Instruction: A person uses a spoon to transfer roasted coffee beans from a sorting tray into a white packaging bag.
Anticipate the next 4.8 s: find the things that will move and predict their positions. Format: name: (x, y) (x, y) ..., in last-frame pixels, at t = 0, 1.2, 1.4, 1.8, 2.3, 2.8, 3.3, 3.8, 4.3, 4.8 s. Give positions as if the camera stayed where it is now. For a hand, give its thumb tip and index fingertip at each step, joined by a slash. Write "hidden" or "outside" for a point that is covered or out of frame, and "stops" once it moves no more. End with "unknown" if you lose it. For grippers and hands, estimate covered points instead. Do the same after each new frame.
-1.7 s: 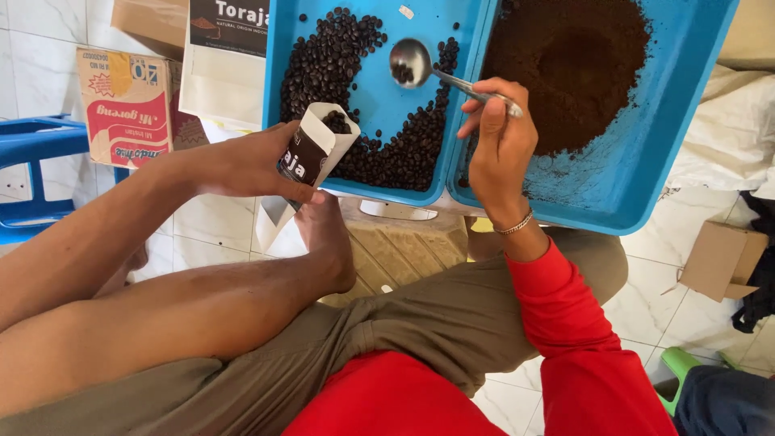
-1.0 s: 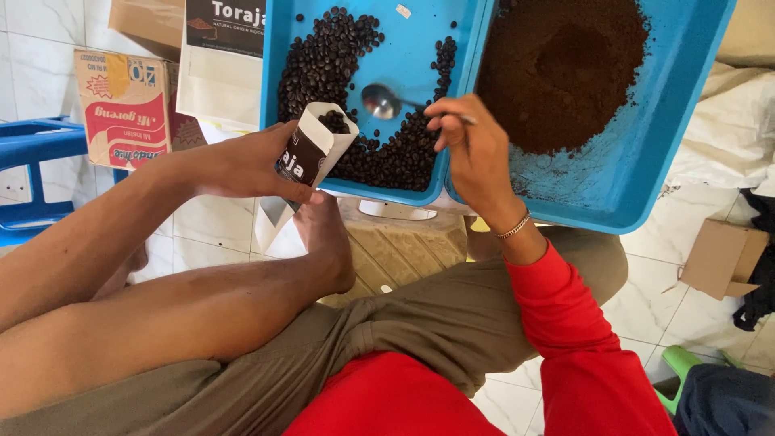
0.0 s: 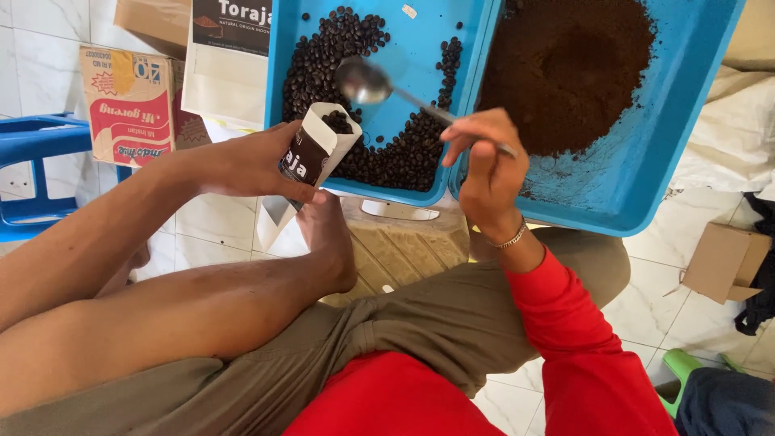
metal spoon: (420, 104) (428, 98) (426, 99) (407, 121) (444, 98) (428, 90) (405, 137) (456, 84) (440, 85) (413, 129)
right hand: (492, 145)/(457, 127) (502, 136)/(465, 121) (494, 144)/(460, 125) (449, 122)/(428, 120) (505, 94)/(478, 91) (497, 136)/(463, 116) (438, 125)/(418, 128) (508, 98)/(484, 87) (486, 110)/(461, 99) (452, 114)/(433, 117)

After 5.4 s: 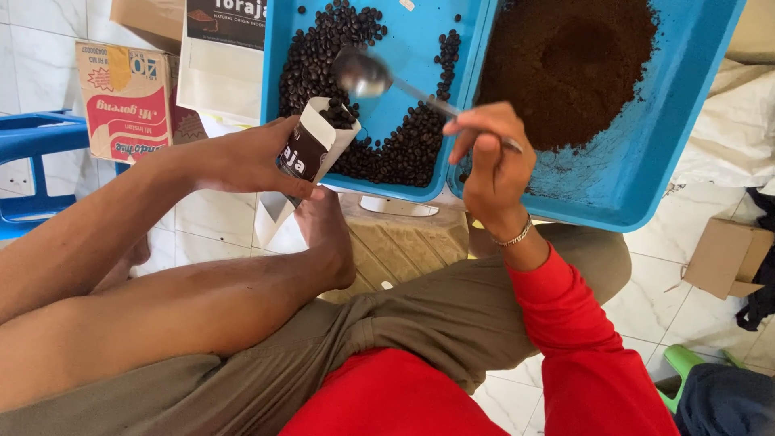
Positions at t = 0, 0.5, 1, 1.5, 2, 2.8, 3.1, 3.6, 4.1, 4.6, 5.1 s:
metal spoon: (420, 96) (415, 101) (422, 107) (464, 69) (445, 82) (445, 80) (411, 65) stops
white Toraja coffee pouch with dark label: (310, 150) (311, 150) (309, 154) (317, 93) (261, 53) (291, 69) (294, 82) (298, 115) (282, 155) (286, 140) (287, 128)
left hand: (332, 208)/(304, 131) (332, 208)/(305, 130) (328, 212)/(320, 140) (351, 153)/(331, 9) (326, 86)/(283, 31) (342, 103)/(305, 43) (332, 101)/(292, 56) (341, 125)/(293, 114) (323, 174)/(289, 113) (321, 145)/(287, 116) (317, 134)/(282, 120)
right hand: (492, 135)/(460, 117) (482, 131)/(450, 116) (512, 137)/(477, 117) (539, 90)/(511, 77) (506, 84)/(482, 77) (507, 76)/(513, 60) (490, 92)/(477, 86) (460, 195)/(464, 191) (456, 188)/(460, 205) (542, 286)/(533, 286) (445, 201)/(457, 182)

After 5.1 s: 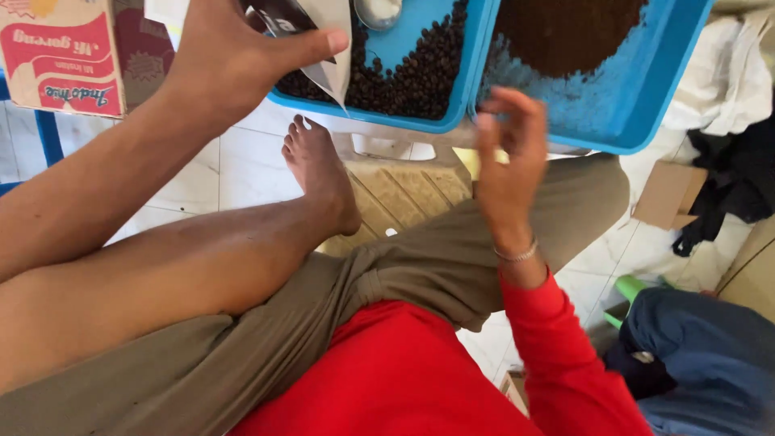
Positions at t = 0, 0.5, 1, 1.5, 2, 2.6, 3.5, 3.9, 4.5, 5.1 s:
white Toraja coffee pouch with dark label: (308, 29) (356, 79) (357, 108) (361, 113) (361, 108) (368, 86) outside outside outside (452, 36)
left hand: (343, 37)/(302, 19) (397, 42)/(347, 16) (389, 47)/(346, 65) (390, 56)/(348, 72) (390, 59)/(337, 60) (333, 51)/(335, 46) outside outside (364, 15)/(343, 21) outside/(375, 1)
right hand: (481, 113)/(495, 91) (355, 100)/(362, 51) (358, 107)/(351, 86) (364, 114)/(350, 87) (364, 109)/(348, 87) (369, 117)/(357, 84) (445, 38)/(442, 39) (443, 35)/(438, 43) (447, 29)/(453, 40) (488, 18)/(493, 9)

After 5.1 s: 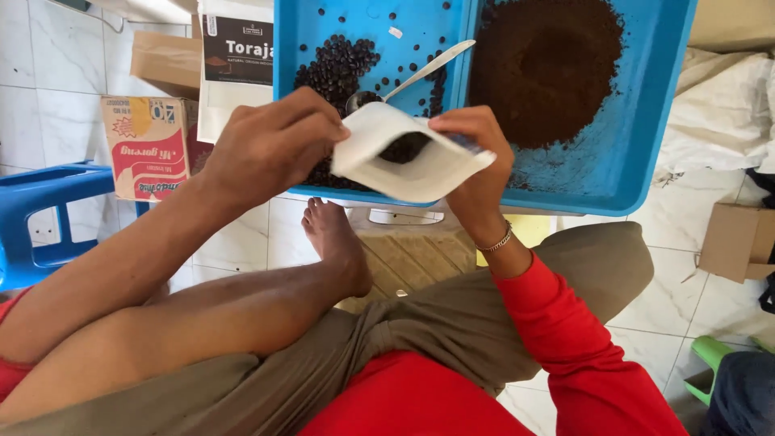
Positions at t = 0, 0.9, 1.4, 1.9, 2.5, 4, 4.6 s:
white Toraja coffee pouch with dark label: (402, 148) (399, 174) (384, 93) (362, 105) (393, 134) (376, 172) (376, 165)
left hand: (333, 127)/(335, 134) (348, 132)/(342, 150) (347, 120)/(313, 123) (370, 135)/(364, 108) (376, 154)/(373, 141) (373, 163)/(364, 154) (372, 149)/(359, 143)
right hand: (432, 131)/(435, 125) (452, 142)/(447, 132) (389, 173)/(390, 140) (389, 154)/(385, 144) (398, 146)/(403, 139) (390, 166)/(392, 162) (388, 161)/(389, 167)

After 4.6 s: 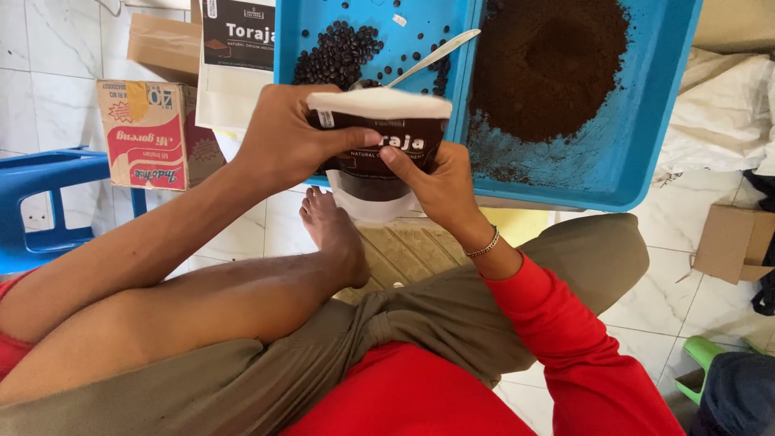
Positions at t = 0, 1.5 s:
white Toraja coffee pouch with dark label: (377, 153) (381, 175)
left hand: (373, 136)/(361, 129) (378, 150)/(377, 137)
right hand: (389, 149)/(390, 155) (400, 136)/(399, 135)

